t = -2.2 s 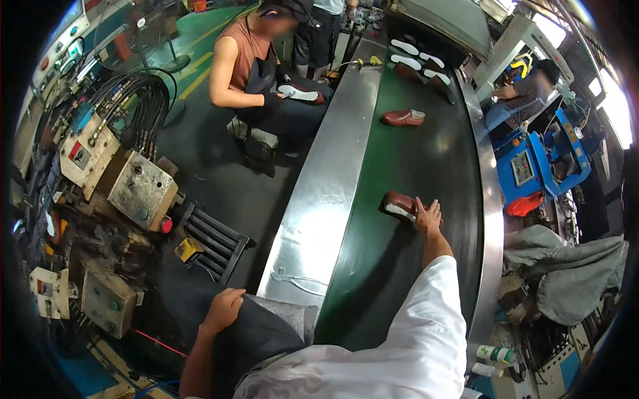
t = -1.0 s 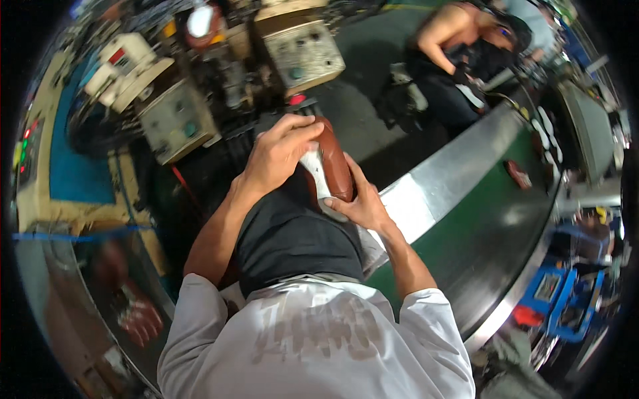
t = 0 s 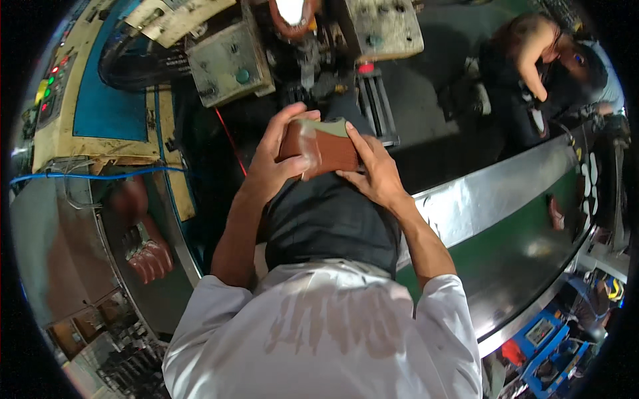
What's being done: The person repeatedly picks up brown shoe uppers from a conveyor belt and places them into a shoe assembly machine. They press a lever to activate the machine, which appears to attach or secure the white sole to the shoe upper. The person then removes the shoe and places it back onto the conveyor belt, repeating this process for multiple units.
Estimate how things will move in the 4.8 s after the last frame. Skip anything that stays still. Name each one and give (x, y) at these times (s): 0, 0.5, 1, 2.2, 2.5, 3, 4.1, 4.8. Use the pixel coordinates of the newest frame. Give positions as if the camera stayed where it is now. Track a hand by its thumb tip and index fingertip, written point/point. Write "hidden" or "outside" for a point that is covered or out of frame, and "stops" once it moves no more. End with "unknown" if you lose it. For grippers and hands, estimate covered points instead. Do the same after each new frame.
brown shoe with white insole: (318, 149) (372, 136) outside outside outside outside stops
brown shoe with white insole: (293, 14) (293, 14) (267, 25) (260, 124) (271, 110) (231, 149) (173, 293) (174, 300)
left hand: (309, 155)/(304, 108) (299, 77)/(298, 76) (222, 24)/(238, 6) (238, 124)/(248, 111) (252, 110)/(263, 99) (227, 164)/(221, 143) (193, 309)/(180, 293) (240, 218)/(241, 206)
right hand: (344, 177)/(350, 126) (377, 190)/(373, 154) (323, 23)/outside outside outside (286, 6)/outside (360, 112)/(356, 98) (347, 118)/(349, 98)

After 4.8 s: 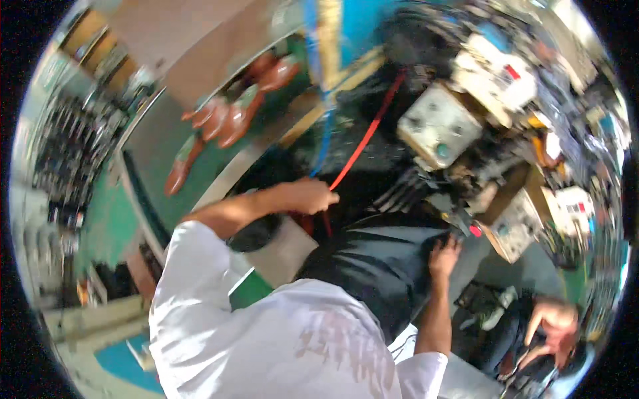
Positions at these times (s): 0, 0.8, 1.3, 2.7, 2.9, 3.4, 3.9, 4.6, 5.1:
brown shoe with white insole: (552, 146) (552, 146) (552, 146) (467, 181) (306, 172) (198, 176) (182, 165) (178, 147) hidden
left hand: (322, 208)/(331, 202) (430, 73)/(432, 66) (436, 77)/(444, 71) (463, 175)/(465, 150) (310, 168)/(301, 143) (198, 194)/(205, 173) (181, 181)/(187, 161) (183, 164)/(190, 148) (293, 140)/(299, 134)
right hand: (440, 242)/(453, 234) (431, 241)/(446, 234) (437, 243)/(451, 236) (441, 245)/(455, 239) (441, 245)/(455, 237) (444, 245)/(458, 237) (447, 248)/(459, 241) (439, 259)/(452, 248) (430, 246)/(442, 239)

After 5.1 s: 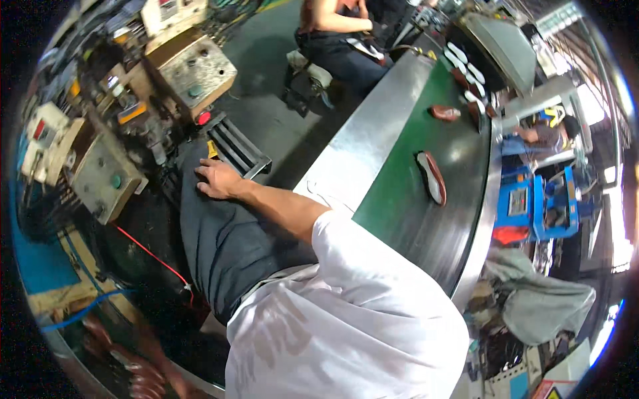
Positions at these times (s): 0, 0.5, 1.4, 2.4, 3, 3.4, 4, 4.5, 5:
brown shoe with white insole: (431, 178) (431, 178) (380, 184) (213, 186) (217, 204) (210, 195) (217, 180) (189, 154) (118, 75)
left hand: (138, 319)/(133, 313) (295, 186)/(305, 179) (300, 153)/(306, 142) (206, 230)/(185, 172) (227, 220)/(203, 180) (225, 213)/(197, 171) (191, 155)/(195, 152) (137, 165)/(129, 157) (53, 190)/(47, 180)
right hand: (201, 185)/(198, 168) (419, 191)/(428, 177) (377, 192)/(383, 186) (222, 196)/(228, 139) (226, 213)/(226, 168) (223, 204)/(222, 156) (246, 227)/(220, 204) (225, 198)/(203, 176) (128, 106)/(118, 85)

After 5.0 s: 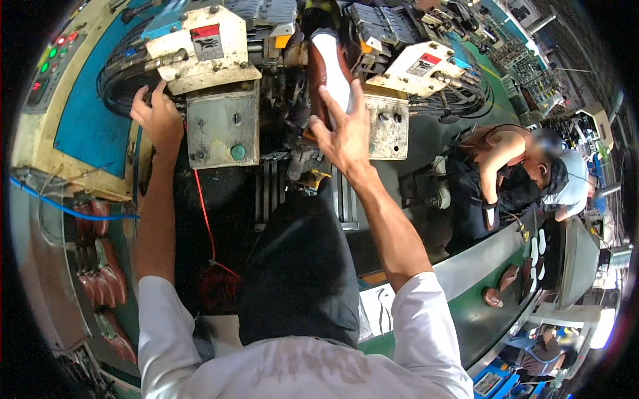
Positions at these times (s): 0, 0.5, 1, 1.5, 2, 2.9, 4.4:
brown shoe with white insole: (330, 78) (321, 75) (313, 79) (319, 75) (312, 24) (316, 30) (316, 30)
left hand: (163, 96)/(163, 80) (172, 104)/(164, 88) (305, 175)/(300, 167) (294, 204)/(291, 193) (288, 211)/(290, 202) (153, 93)/(152, 84) (155, 96)/(154, 87)
right hand: (316, 121)/(323, 90) (301, 127)/(307, 89) (294, 129)/(301, 89) (291, 121)/(307, 84) (291, 54)/(303, 24) (298, 158)/(304, 133) (303, 211)/(311, 196)

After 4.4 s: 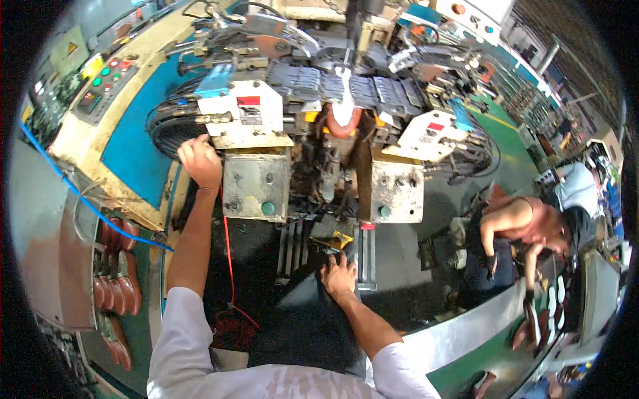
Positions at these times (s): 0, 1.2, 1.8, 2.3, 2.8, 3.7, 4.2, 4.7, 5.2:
brown shoe with white insole: (342, 108) (342, 108) (342, 108) (343, 150) (319, 190) (125, 341) (116, 336) hidden hidden
left hand: (205, 144)/(205, 136) (213, 144)/(210, 135) (216, 158)/(212, 139) (317, 141)/(324, 144) (303, 192)/(303, 162) (145, 350)/(133, 333) (132, 354)/(124, 335) (163, 289)/(162, 279) (381, 350)/(390, 348)
right hand: (324, 269)/(333, 256) (329, 270)/(337, 255) (326, 267)/(335, 253) (327, 268)/(337, 256) (335, 266)/(342, 252) (346, 258)/(353, 244) (351, 265)/(357, 248) (336, 285)/(345, 271) (416, 390)/(421, 389)

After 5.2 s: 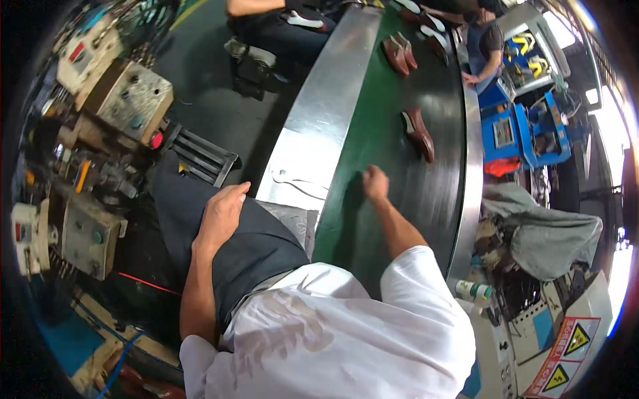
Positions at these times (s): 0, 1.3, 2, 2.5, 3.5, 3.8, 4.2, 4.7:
brown shoe with white insole: (418, 135) (314, 146) (153, 226) (166, 238) (150, 227) (149, 205) (163, 208) (133, 202)
left hand: (241, 196)/(247, 185) (239, 129)/(247, 128) (126, 214)/(120, 204) (197, 256)/(141, 214) (163, 234)/(139, 197) (138, 183)/(129, 169) (144, 185)/(142, 182) (105, 228)/(105, 222)
right hand: (366, 173)/(370, 167) (327, 192)/(335, 172) (204, 236)/(192, 194) (200, 227)/(186, 183) (195, 225)/(176, 178) (196, 228)/(179, 176) (217, 233)/(186, 221) (189, 223)/(163, 212)

